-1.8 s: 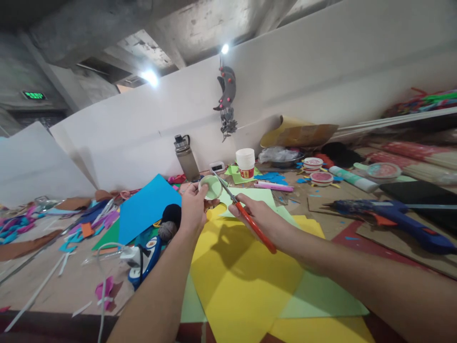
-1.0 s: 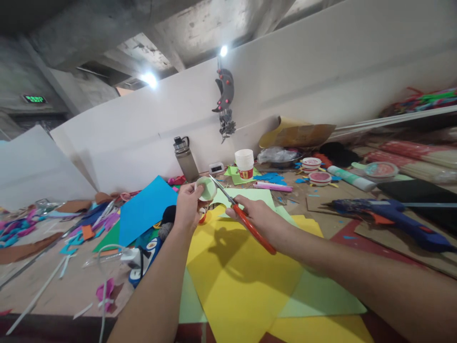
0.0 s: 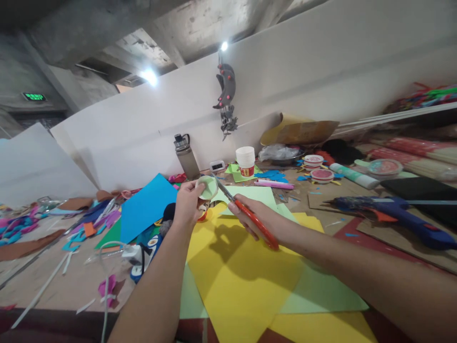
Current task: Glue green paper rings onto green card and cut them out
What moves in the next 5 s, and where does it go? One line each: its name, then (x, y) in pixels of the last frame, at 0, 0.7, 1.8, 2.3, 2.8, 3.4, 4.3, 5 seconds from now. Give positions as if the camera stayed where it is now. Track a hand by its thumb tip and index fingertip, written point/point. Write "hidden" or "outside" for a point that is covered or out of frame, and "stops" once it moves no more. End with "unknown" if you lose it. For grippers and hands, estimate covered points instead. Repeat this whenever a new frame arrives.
red-handled scissors: (241, 206) (240, 208) (239, 207) (240, 208) (241, 209) (240, 211) (244, 191) (243, 200)
green paper ring on round green card: (208, 188) (210, 189) (208, 189) (209, 191) (209, 191) (205, 190) (217, 196) (208, 192)
left hand: (207, 181)/(205, 180) (212, 182)/(210, 180) (212, 183)/(205, 179) (215, 186)/(205, 178) (215, 185)/(204, 176) (211, 184)/(202, 177) (223, 191)/(213, 174) (212, 183)/(208, 181)
right hand: (227, 205)/(237, 213) (228, 208)/(235, 212) (227, 206)/(237, 212) (227, 209)/(235, 211) (228, 210)/(234, 211) (226, 211)/(233, 214) (229, 199)/(231, 185) (230, 202)/(230, 190)

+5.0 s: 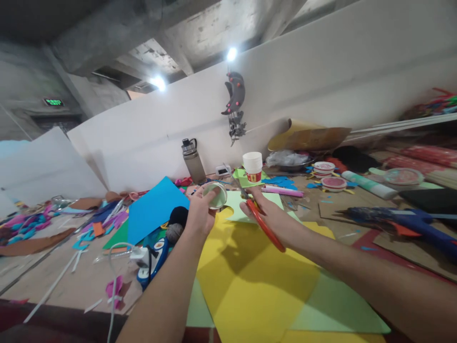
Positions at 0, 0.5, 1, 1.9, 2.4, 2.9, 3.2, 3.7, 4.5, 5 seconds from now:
red-handled scissors: (252, 206) (247, 211) (246, 212) (248, 214) (248, 214) (252, 204) (253, 203) (248, 210) stops
left hand: (221, 188)/(215, 185) (222, 190)/(218, 186) (222, 190)/(217, 186) (223, 190)/(218, 186) (223, 191)/(217, 186) (224, 191)/(219, 185) (225, 191)/(218, 187) (221, 189)/(216, 186) (222, 192)/(215, 187) (227, 196)/(221, 191)
right hand: (239, 208)/(238, 195) (239, 215)/(243, 215) (240, 216)/(243, 215) (238, 216)/(241, 215) (237, 216)/(243, 216) (240, 205)/(241, 201) (241, 205)/(240, 200) (240, 214)/(241, 211) (239, 212)/(239, 206) (239, 213)/(237, 203)

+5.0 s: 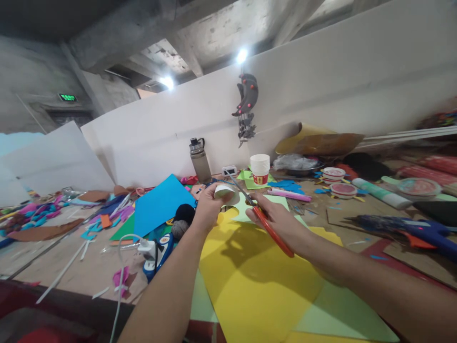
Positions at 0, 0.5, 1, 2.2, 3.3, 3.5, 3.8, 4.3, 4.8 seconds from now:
left hand: (235, 195)/(229, 189) (225, 189)/(222, 185) (231, 197)/(230, 189) (236, 198)/(234, 190) (220, 183)/(227, 185) (218, 182)/(227, 186) (216, 182)/(228, 185) (209, 181)/(224, 184) (213, 181)/(228, 188)
right hand: (247, 213)/(244, 203) (247, 212)/(244, 205) (249, 212)/(248, 209) (249, 209)/(247, 197) (251, 211)/(250, 196) stops

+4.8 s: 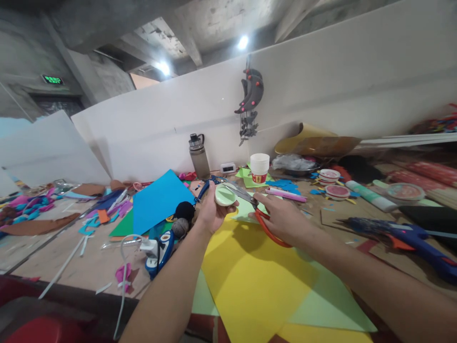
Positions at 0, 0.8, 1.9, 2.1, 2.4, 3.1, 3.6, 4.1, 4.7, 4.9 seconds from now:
left hand: (214, 181)/(229, 189) (208, 180)/(223, 187) (209, 181)/(222, 183) (213, 181)/(227, 186) (212, 181)/(226, 185) (207, 179)/(223, 185) (213, 179)/(228, 190) (203, 179)/(227, 186) stops

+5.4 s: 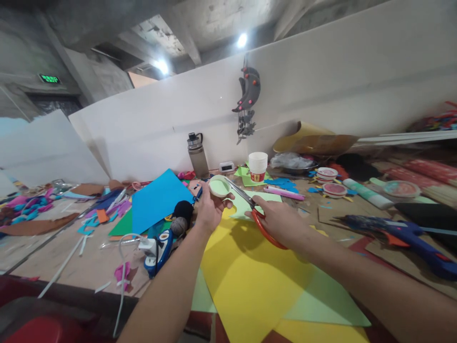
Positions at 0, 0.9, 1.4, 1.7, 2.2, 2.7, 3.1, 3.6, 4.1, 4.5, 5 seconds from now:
left hand: (204, 179)/(223, 181) (204, 177)/(223, 184) (210, 178)/(228, 189) (203, 178)/(225, 191) (206, 181)/(221, 179) (206, 179)/(224, 185) (200, 178)/(222, 189) (204, 177)/(226, 192) (196, 177)/(224, 188) (203, 179)/(222, 183) (205, 177)/(224, 189)

